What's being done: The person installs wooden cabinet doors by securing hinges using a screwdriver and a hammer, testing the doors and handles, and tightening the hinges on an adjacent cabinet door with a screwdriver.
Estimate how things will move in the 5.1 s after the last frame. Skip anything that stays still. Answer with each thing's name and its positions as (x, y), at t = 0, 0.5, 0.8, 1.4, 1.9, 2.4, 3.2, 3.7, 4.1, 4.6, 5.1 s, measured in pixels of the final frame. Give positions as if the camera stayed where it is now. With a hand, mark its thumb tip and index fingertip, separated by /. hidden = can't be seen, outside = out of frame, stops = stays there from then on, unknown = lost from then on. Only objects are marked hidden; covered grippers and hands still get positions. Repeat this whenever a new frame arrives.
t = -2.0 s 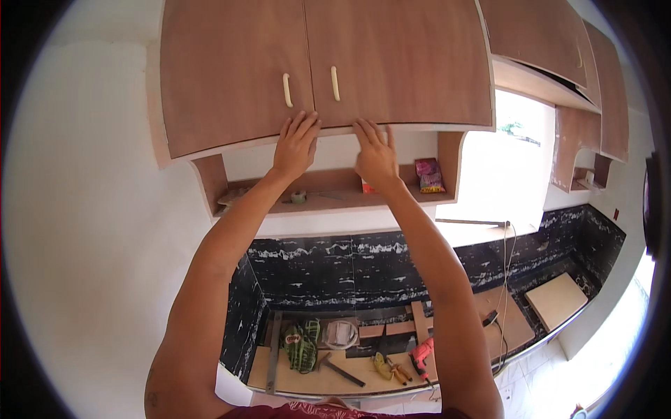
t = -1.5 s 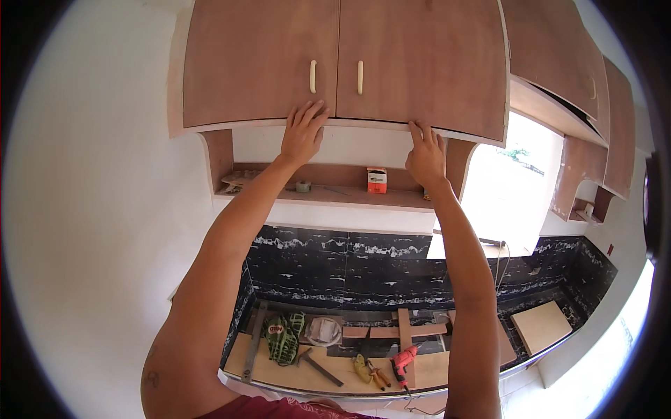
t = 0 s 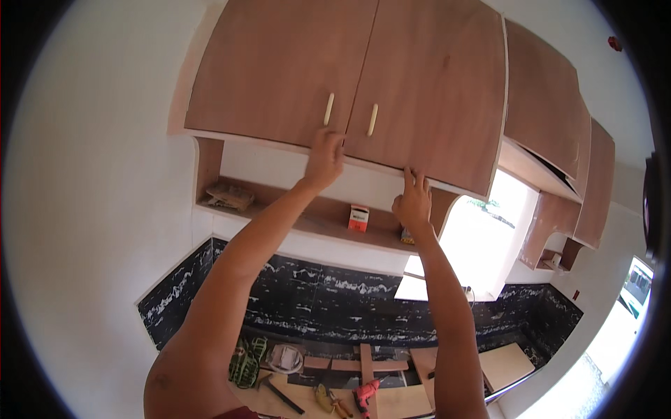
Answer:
left hand: (343, 147)/(339, 132) (325, 123)/(323, 122) (327, 126)/(325, 125) (326, 128)/(322, 124) (339, 143)/(321, 120) (346, 143)/(327, 118) (347, 144)/(327, 120) (353, 144)/(333, 119) (341, 150)/(320, 127) (328, 143)/(308, 121) (319, 141)/(303, 120)
right hand: (403, 199)/(408, 169) (397, 198)/(405, 169) (395, 199)/(407, 169) (393, 199)/(405, 170) (397, 198)/(405, 170) (404, 194)/(413, 168) (406, 198)/(411, 169) (407, 198)/(414, 171) (399, 203)/(406, 174) (414, 184)/(425, 166) (453, 188)/(474, 180)

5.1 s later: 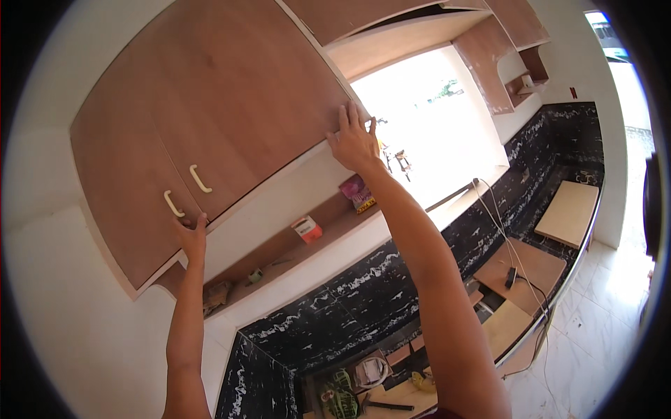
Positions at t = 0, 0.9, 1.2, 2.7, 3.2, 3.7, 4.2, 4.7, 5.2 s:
wooden cabinet door with cream handle: (241, 94) (222, 77) (182, 77) hidden hidden hidden (288, 27) (288, 27) hidden
dark-handled chisel: hidden hidden hidden hidden hidden (275, 173) (275, 173) (275, 173) (303, 170)
left hand: (204, 215)/(183, 213) (209, 218)/(195, 206) (205, 224)/(191, 210) unknown
right hand: (331, 134)/(344, 107) (211, 177)/(220, 169) (220, 134)/(234, 109) unknown

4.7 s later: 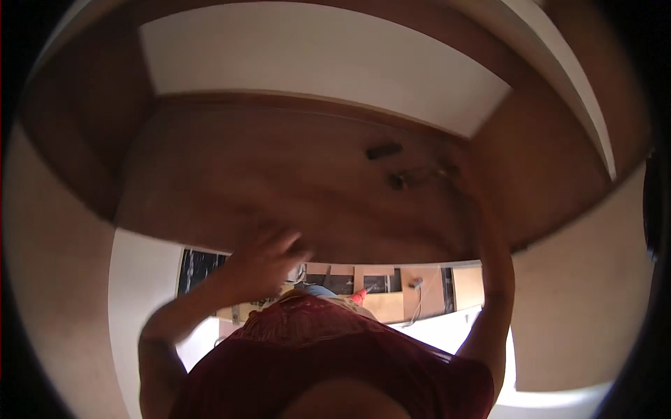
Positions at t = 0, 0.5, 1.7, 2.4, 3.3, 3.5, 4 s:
wooden cabinet door with cream handle: (63, 283) (63, 283) (63, 283) (63, 283) (55, 271) (52, 282) (51, 290)
black and orange screwdriver: (385, 151) (385, 151) (385, 151) (378, 112) (144, 217) (143, 219) (149, 219)
dark-handled chisel: (409, 179) (429, 182) (241, 122) (225, 129) stops
small flat yellow piece: hidden hidden (233, 122) (194, 145) stops
left hand: (295, 271)/(321, 249) (418, 202)/(430, 183) (239, 128)/(236, 121) (143, 231)/(134, 227) (109, 223)/(104, 222) stops
right hand: (455, 220)/(460, 212) (441, 93)/(431, 86) (342, 130)/(326, 109) (389, 88)/(381, 69) (152, 224)/(146, 216) (153, 224)/(145, 213) (158, 222)/(152, 219)

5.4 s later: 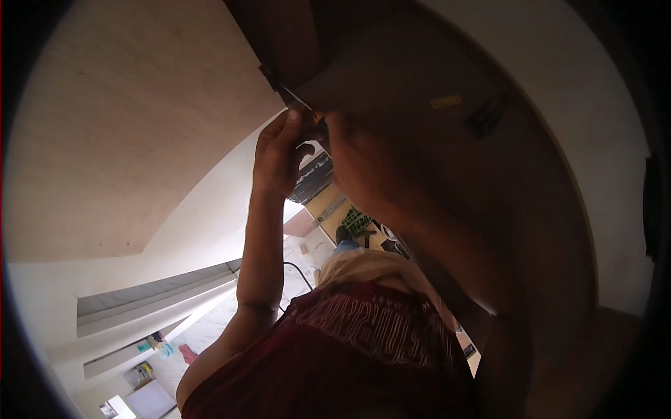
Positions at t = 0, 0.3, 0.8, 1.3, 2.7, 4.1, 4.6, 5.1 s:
black and orange screwdriver: (323, 126) (318, 132) (331, 136) (319, 132) (329, 122) (326, 151) (331, 137) (333, 145)
left hand: (293, 115)/(307, 112) (301, 116)/(309, 101) (314, 132)/(321, 97) (311, 130)/(318, 90) (321, 125)/(325, 97) (294, 120)/(301, 105) (339, 135)/(333, 116) (310, 140)/(322, 129)
right hand: (321, 152)/(327, 132) (330, 140)/(327, 148) (351, 158)/(357, 140) (336, 158)/(342, 138) (343, 148)/(348, 128) (282, 75)/(285, 85) (278, 80)/(284, 85) (277, 79)/(280, 85)

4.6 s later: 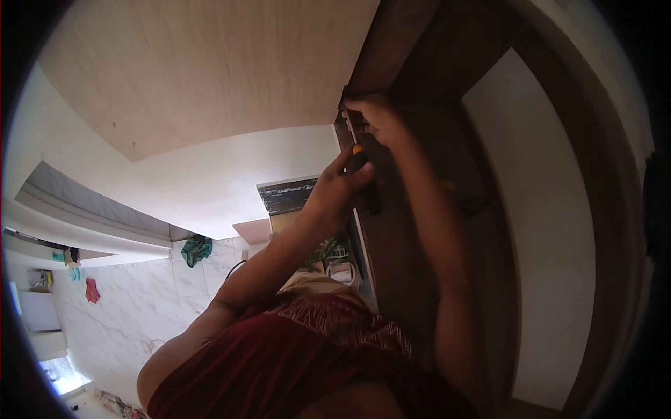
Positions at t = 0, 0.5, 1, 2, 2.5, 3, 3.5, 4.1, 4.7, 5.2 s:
black and orange screwdriver: (362, 164) (361, 171) (346, 168) (351, 169) (363, 152) (368, 150) (363, 145) (371, 149) (371, 155) (363, 152)
left hand: (370, 166)/(368, 152) (347, 158)/(358, 155) (338, 158)/(351, 154) (345, 146)/(358, 146) (349, 107)/(363, 107) (349, 101)/(363, 101) (348, 98)/(359, 99) (363, 125)/(369, 122) (368, 147)/(377, 129) (361, 146)/(375, 119)
right hand: (343, 101)/(343, 108) (342, 101)/(340, 106) (340, 99)/(337, 104) (371, 133)/(387, 119) (372, 176)/(373, 154) (380, 172)/(377, 152) (369, 159)/(359, 148) (368, 164)/(380, 139) (384, 169)/(378, 163) (381, 172)/(374, 167)

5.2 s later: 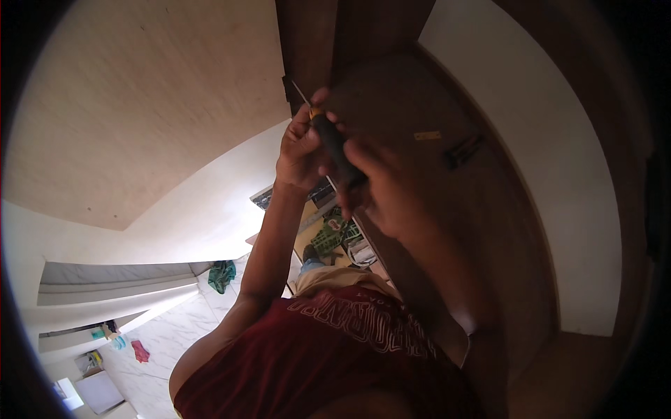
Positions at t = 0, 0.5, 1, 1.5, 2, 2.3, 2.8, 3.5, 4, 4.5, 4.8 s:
black and orange screwdriver: (327, 133) (330, 131) (346, 129) (331, 137) (342, 131) (342, 132) (344, 133) (351, 133) (346, 134) (399, 118) (405, 92)
left hand: (323, 127)/(330, 93) (321, 126)/(329, 89) (333, 124)/(338, 83) (314, 133)/(330, 85) (329, 122)/(335, 84) (327, 126)/(331, 91) (332, 126)/(335, 88) (336, 127)/(335, 91) (333, 124)/(330, 88) (293, 119)/(283, 119) (295, 106)/(287, 99)
right hand: (351, 149)/(345, 144) (333, 161)/(338, 145) (351, 152)/(358, 131) (352, 151)/(342, 154) (352, 167)/(352, 153) (358, 160)/(360, 141) (362, 152)/(358, 147) (365, 149)/(369, 136) (354, 152)/(353, 142) (392, 134)/(401, 125) (401, 105)/(412, 102)

